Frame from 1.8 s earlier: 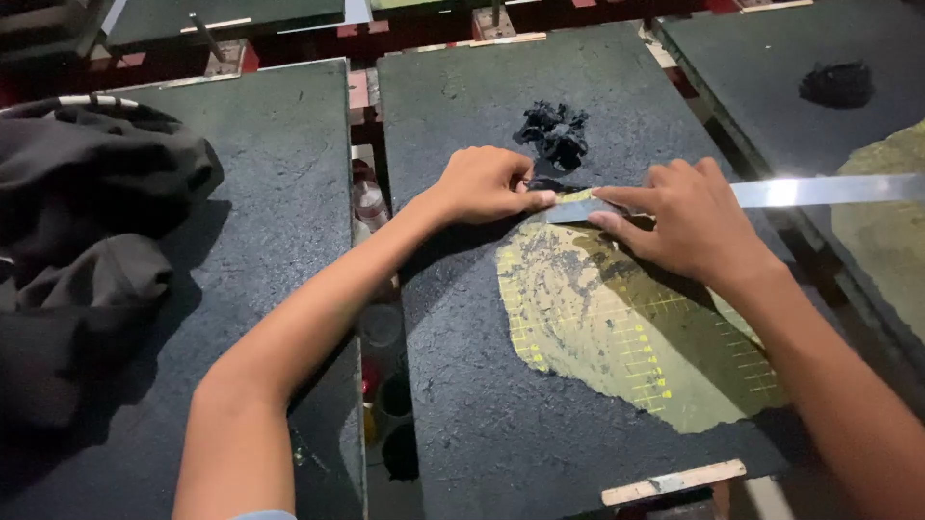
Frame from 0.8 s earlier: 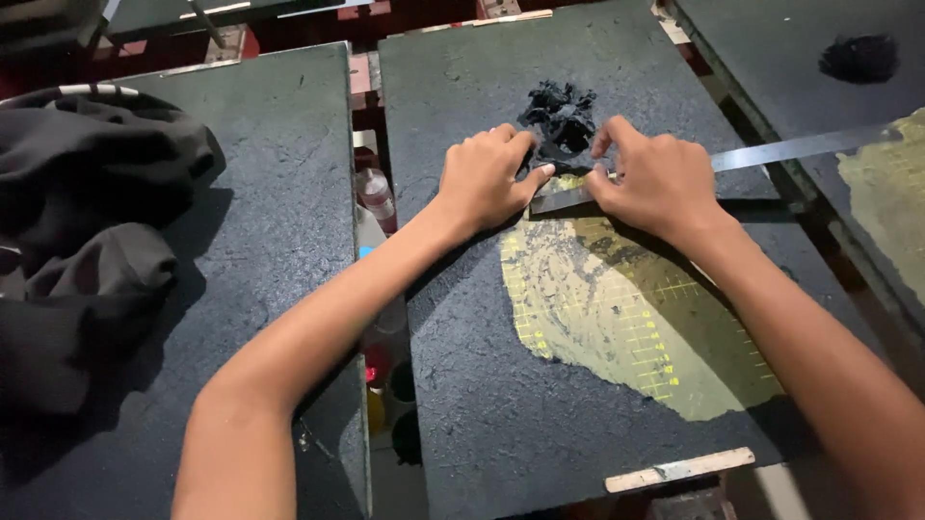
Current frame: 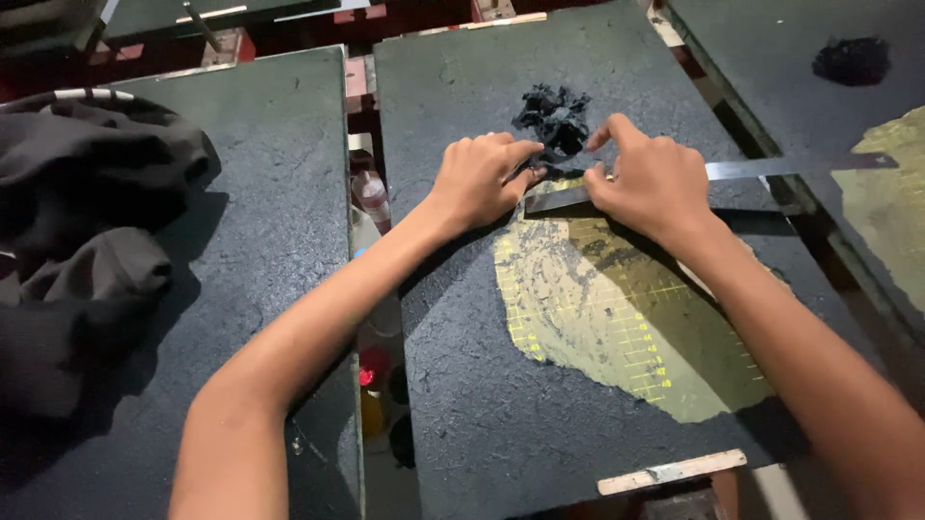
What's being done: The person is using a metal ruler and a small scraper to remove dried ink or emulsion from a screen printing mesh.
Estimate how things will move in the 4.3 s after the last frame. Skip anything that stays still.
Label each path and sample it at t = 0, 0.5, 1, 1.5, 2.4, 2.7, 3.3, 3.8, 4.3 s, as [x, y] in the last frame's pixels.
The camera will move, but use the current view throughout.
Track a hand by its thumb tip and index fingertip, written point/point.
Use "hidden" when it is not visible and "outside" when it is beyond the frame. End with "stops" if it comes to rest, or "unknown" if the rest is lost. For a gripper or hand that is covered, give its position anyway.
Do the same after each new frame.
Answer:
long metal ruler: [711, 172] [742, 176] [743, 187] [765, 190] [751, 167] [719, 166] [704, 176] [721, 181] [716, 195]
left hand: [533, 176]/[541, 150] [536, 173]/[540, 141] [532, 170]/[528, 160] [534, 172]/[520, 160] [546, 187]/[518, 177] [530, 177]/[511, 184] [527, 171]/[503, 179] stops
right hand: [599, 174]/[601, 151] [620, 166]/[630, 145] [616, 165]/[629, 160] [603, 167]/[640, 189] [587, 193]/[615, 185] [577, 186]/[604, 164] [569, 175]/[598, 156] [590, 153]/[622, 146] [570, 176]/[603, 170]

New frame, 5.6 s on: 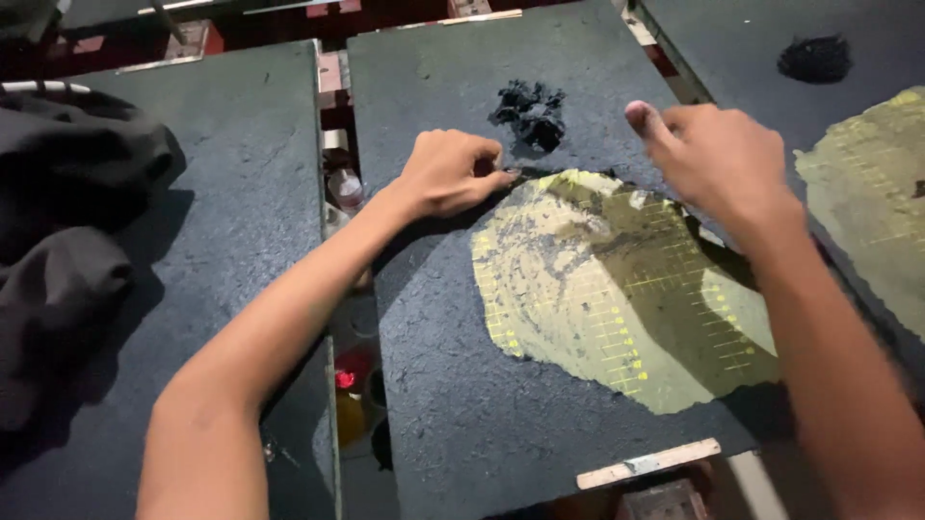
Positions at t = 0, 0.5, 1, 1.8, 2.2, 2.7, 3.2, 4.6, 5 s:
long metal ruler: hidden [651, 163] [636, 160] [637, 145] [634, 151] [631, 148] [631, 134] [678, 121] [680, 120]
left hand: [513, 174]/[476, 182] [529, 190]/[499, 161] [532, 175]/[502, 157] [508, 159]/[501, 155] [495, 161]/[504, 152] [527, 181]/[505, 154] [537, 196]/[506, 154] [559, 154]/[541, 149] [553, 153]/[529, 147]
right hand: [623, 103]/[664, 170] [546, 184]/[548, 157] [580, 168]/[563, 149] [564, 137]/[555, 130] [571, 157]/[565, 155] [580, 159]/[565, 140] [558, 142]/[559, 132] [606, 86]/[613, 75] [598, 87]/[614, 83]

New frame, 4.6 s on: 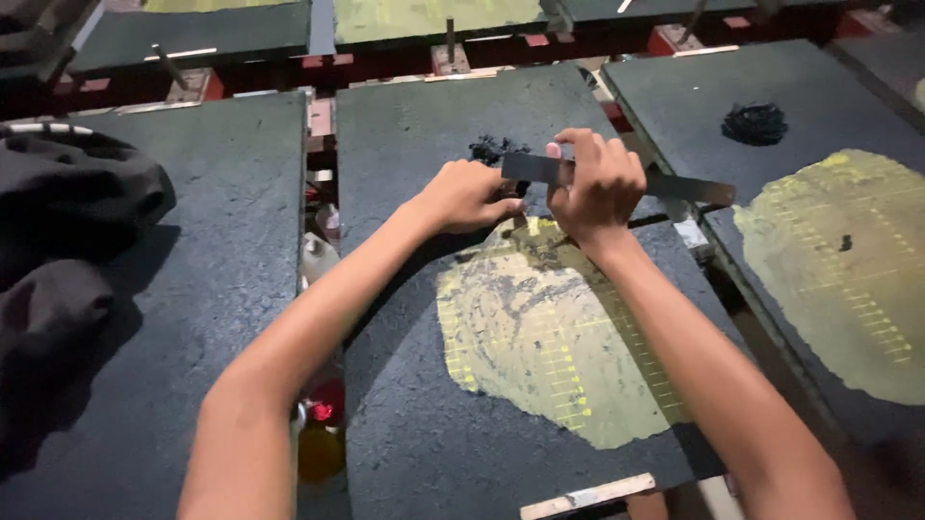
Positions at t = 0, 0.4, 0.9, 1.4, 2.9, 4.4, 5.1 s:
left hand: [519, 204]/[504, 198] [513, 202]/[492, 196] [509, 203]/[488, 197] [516, 193]/[492, 202] [508, 197]/[493, 182] [513, 233]/[485, 206] [477, 208]/[452, 233]

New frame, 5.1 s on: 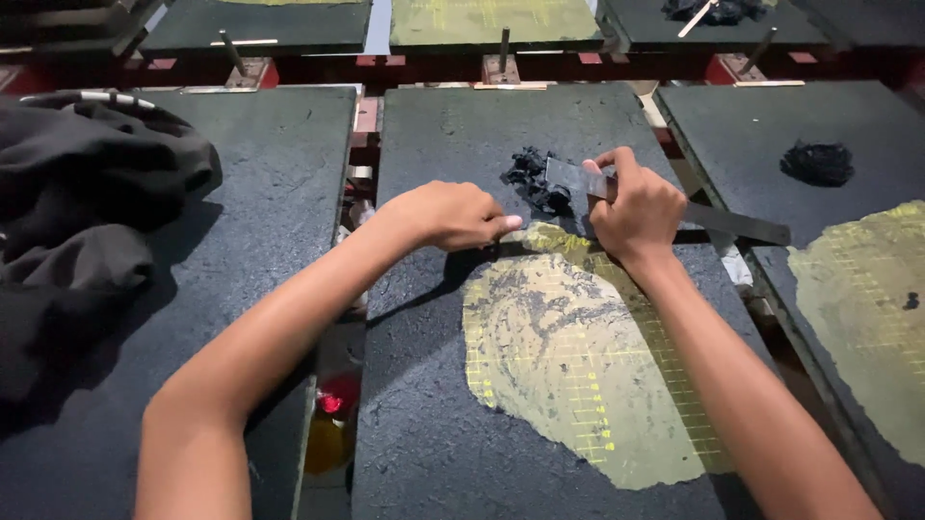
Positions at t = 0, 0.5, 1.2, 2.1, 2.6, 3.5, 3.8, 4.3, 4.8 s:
left hand: [515, 218]/[485, 240] [505, 236]/[497, 241] [478, 274]/[457, 276] [512, 211]/[525, 201] [540, 223]/[505, 232] [527, 222]/[542, 211] [542, 239]/[537, 230] [550, 272]/[531, 242] [537, 250]/[533, 229]
right hand: [587, 167]/[603, 170] [593, 173]/[601, 171] [589, 169]/[601, 170] [584, 173]/[599, 170] [584, 170]/[600, 171] [586, 177]/[597, 172] [591, 180]/[596, 173] [598, 191]/[595, 178] [598, 199]/[594, 180]

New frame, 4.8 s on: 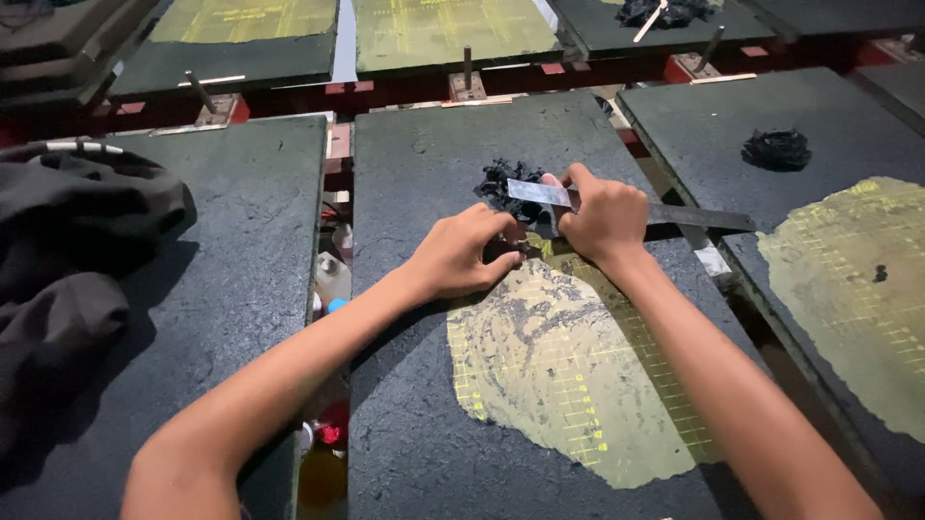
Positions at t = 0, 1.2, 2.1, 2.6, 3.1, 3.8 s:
long metal ruler: [632, 208] [783, 344] [696, 261] [761, 287] [822, 323] [818, 322]
left hand: [516, 261]/[510, 241] [486, 223]/[480, 205] [559, 252]/[555, 236] [600, 260]/[594, 243] [601, 240]/[591, 226] [515, 148]/[524, 121]
right hand: [571, 205]/[566, 187] [617, 294]/[613, 288] [638, 257]/[631, 252] [707, 232]/[689, 224] [644, 276]/[646, 266] [649, 249]/[652, 237]

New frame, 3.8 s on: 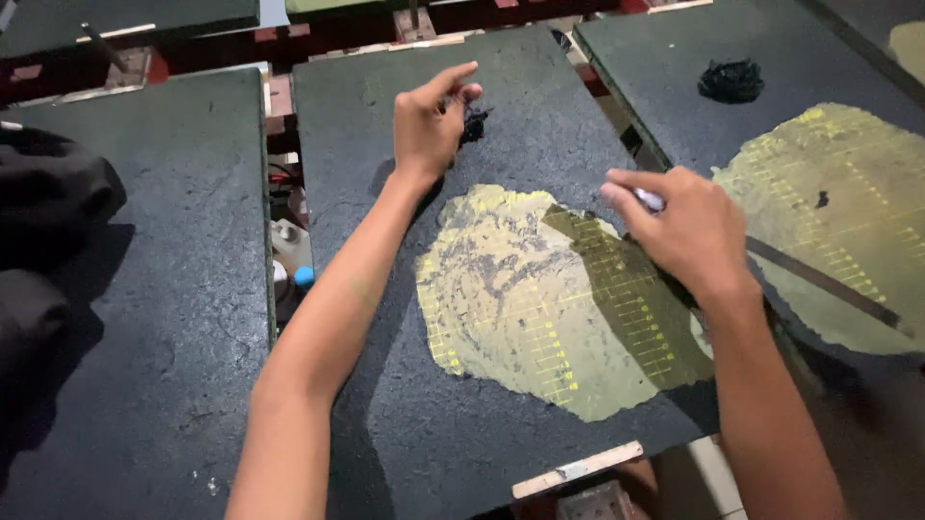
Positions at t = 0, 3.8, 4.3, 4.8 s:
long metal ruler: [759, 250] [555, 214] [559, 216] [572, 209]
right hand: [604, 191]/[607, 179] [481, 288]/[530, 294] [477, 303]/[520, 306] [458, 341]/[487, 342]

